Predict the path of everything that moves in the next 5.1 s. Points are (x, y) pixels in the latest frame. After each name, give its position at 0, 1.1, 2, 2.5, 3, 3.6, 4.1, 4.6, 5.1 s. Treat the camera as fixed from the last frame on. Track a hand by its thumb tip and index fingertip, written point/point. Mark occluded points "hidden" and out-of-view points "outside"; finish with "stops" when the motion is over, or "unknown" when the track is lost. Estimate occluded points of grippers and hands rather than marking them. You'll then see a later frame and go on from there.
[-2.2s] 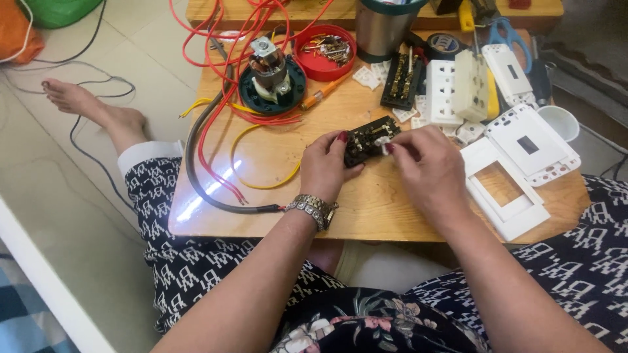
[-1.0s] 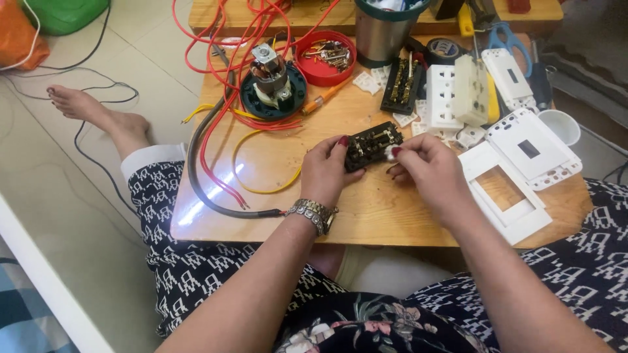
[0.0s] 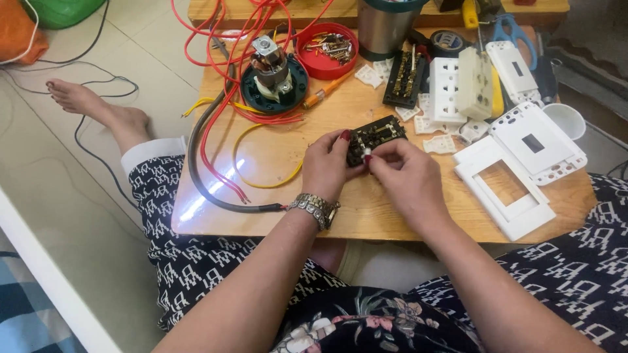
black socket base with metal contacts: (376, 138) (374, 139) (376, 140) (378, 141) (371, 138) (361, 129) (367, 127) (372, 127) (373, 120)
small white tissue wad: (367, 154) (369, 154) hidden hidden (372, 146) (440, 107) (423, 135) (411, 157) (439, 144)
left hand: (345, 132)/(346, 131) (344, 134)/(347, 132) (344, 134)/(346, 134) (348, 137)/(347, 136) (344, 134)/(345, 132) (356, 141)/(339, 130) (356, 133)/(342, 127) (356, 133)/(349, 132) (369, 146)/(357, 122)
right hand: (371, 165)/(371, 158) (377, 162)/(375, 150) (365, 168)/(359, 163) (361, 168)/(357, 163) (384, 149)/(380, 134) (449, 108)/(435, 84) (416, 131)/(418, 136) (406, 166)/(397, 143) (469, 119)/(466, 113)

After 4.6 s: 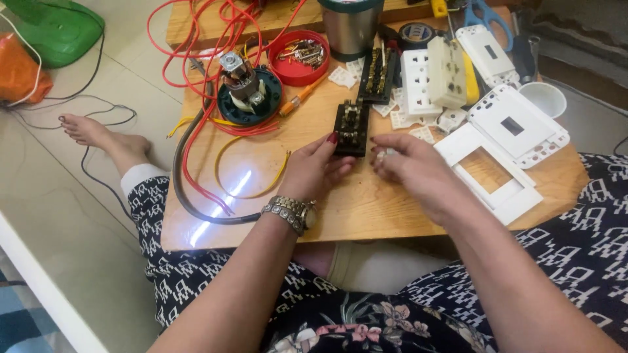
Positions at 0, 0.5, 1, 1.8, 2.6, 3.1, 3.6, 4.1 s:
black socket base with metal contacts: (350, 128) (347, 122) (344, 124) (336, 128) (328, 129) stops
small white tissue wad: (386, 155) (410, 140) (440, 122) (422, 124) (378, 134) (360, 143) (356, 150) (362, 142)
left hand: (333, 136)/(331, 136) (345, 148)/(334, 126) (339, 148)/(336, 129) (344, 154)/(326, 124) (337, 146)/(333, 134) stops
right hand: (380, 164)/(373, 143) (440, 112)/(435, 106) (429, 116)/(444, 117) (420, 119)/(420, 117) (384, 135)/(378, 123) (365, 146)/(364, 140) (360, 153)/(358, 148) (367, 147)/(365, 140)

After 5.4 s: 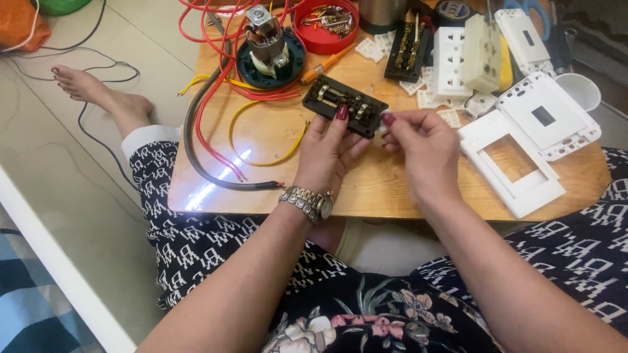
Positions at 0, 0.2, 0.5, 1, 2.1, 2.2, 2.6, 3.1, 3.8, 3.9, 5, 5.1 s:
black socket base with metal contacts: (344, 106) (342, 105) (346, 106) (344, 108) (355, 118) (365, 127) (364, 126) (375, 128) (368, 125) (368, 124) (369, 135) (368, 134)
small white tissue wad: (384, 127) (375, 136) (387, 125) (376, 139) (372, 123) (387, 109) (381, 117) (410, 108) (364, 107) (364, 106) (376, 99) (377, 101)
left hand: (344, 108)/(342, 107) (342, 109)/(341, 107) (348, 110)/(345, 107) (346, 112)/(344, 111) (343, 119)/(345, 102) (347, 122)/(351, 106) (348, 124)/(352, 105) (358, 125)/(364, 114) (370, 139)/(359, 103) (366, 140)/(357, 102) (365, 116)/(375, 117) (365, 116)/(374, 117)
right hand: (389, 117)/(391, 118) (375, 123)/(383, 127) (392, 114)/(396, 119) (377, 129)/(380, 133) (378, 126)/(380, 116) (391, 109)/(396, 97) (385, 113)/(391, 110) (413, 106)/(418, 101) (371, 108)/(371, 100) (370, 109)/(371, 98) (383, 109)/(380, 98) (382, 114)/(378, 97)

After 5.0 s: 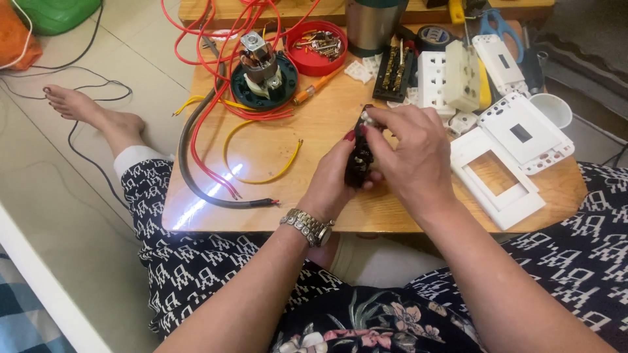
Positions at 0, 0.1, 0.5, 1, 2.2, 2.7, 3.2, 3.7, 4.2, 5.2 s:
black socket base with metal contacts: (359, 150) (359, 149) (364, 149) (366, 151) (370, 152) (368, 154) (374, 165) (371, 139) (360, 143) (360, 131)
small white tissue wad: (366, 118) (367, 119) (371, 119) (374, 120) (378, 118) (375, 120) (371, 120) (411, 95) (385, 97) (362, 127)
left hand: (356, 133)/(365, 133) (356, 133)/(364, 133) (359, 135)/(366, 132) (361, 137)/(369, 142) (365, 144)/(373, 145) (363, 143)/(373, 149) (374, 152)/(384, 140) (378, 142)/(354, 124) (349, 129)/(352, 116) (371, 124)/(367, 108)
right hand: (372, 127)/(369, 117) (371, 131)/(368, 115) (379, 126)/(377, 118) (383, 122)/(384, 118) (385, 113)/(387, 119) (381, 118)/(385, 118) (375, 120)/(381, 121) (420, 96)/(429, 83) (396, 95)/(389, 91) (370, 132)/(366, 127)

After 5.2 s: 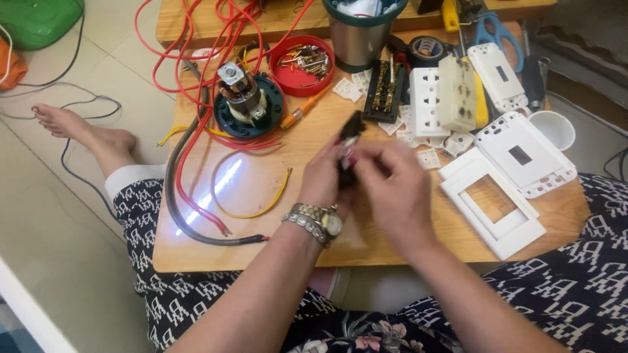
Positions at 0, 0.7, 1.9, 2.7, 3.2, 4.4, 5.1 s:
black socket base with metal contacts: (348, 149) (344, 153) (346, 154) (345, 150) (331, 145) (306, 139) (258, 159)
small white tissue wad: (347, 152) (343, 146) (354, 143) (347, 145) (349, 151) (369, 159) (386, 160)
left hand: (359, 143)/(356, 124) (335, 148)/(335, 134) (340, 147)/(336, 126) (334, 139)/(333, 123) (314, 112)/(334, 128) (329, 147)/(289, 112) (260, 183)/(246, 142)
right hand: (355, 157)/(352, 152) (350, 146)/(350, 145) (366, 145)/(357, 137) (362, 142)/(351, 135) (357, 148)/(357, 139) (380, 158)/(381, 154) (399, 160)/(384, 152)

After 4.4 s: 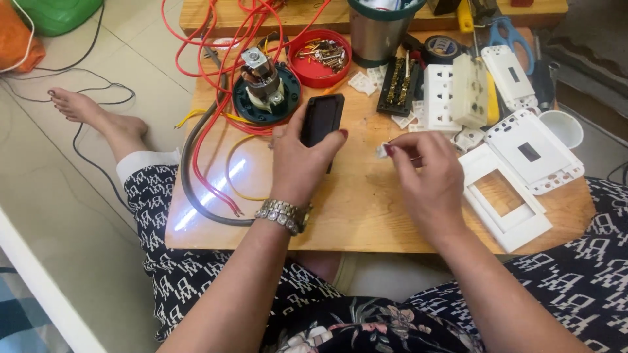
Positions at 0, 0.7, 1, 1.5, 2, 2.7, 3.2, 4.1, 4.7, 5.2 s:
black socket base with metal contacts: (322, 127) (273, 147) (268, 145) (253, 159) (252, 161) stops
black socket base with brass strips: (398, 85) (398, 85) (398, 85) (398, 85) (391, 84) (367, 131) (353, 170) stops
small white tissue wad: (383, 150) (399, 152) (396, 154) (393, 148) (390, 117) (390, 136) (390, 151) (370, 146) (371, 160) (366, 160)
left hand: (345, 136)/(305, 102) (273, 170)/(261, 130) (269, 169)/(257, 133) (238, 151)/(244, 147) (275, 133)/(281, 116) (340, 145)/(333, 136) (360, 181)/(336, 128) (378, 200)/(353, 133) stops
right hand: (394, 149)/(395, 144) (412, 151)/(398, 143) (408, 155)/(396, 147) (403, 143)/(398, 144) (404, 113)/(410, 97) (377, 154)/(377, 148) (396, 161)/(396, 145) (381, 152)/(372, 141) (381, 166)/(375, 159) (382, 164)/(368, 158)

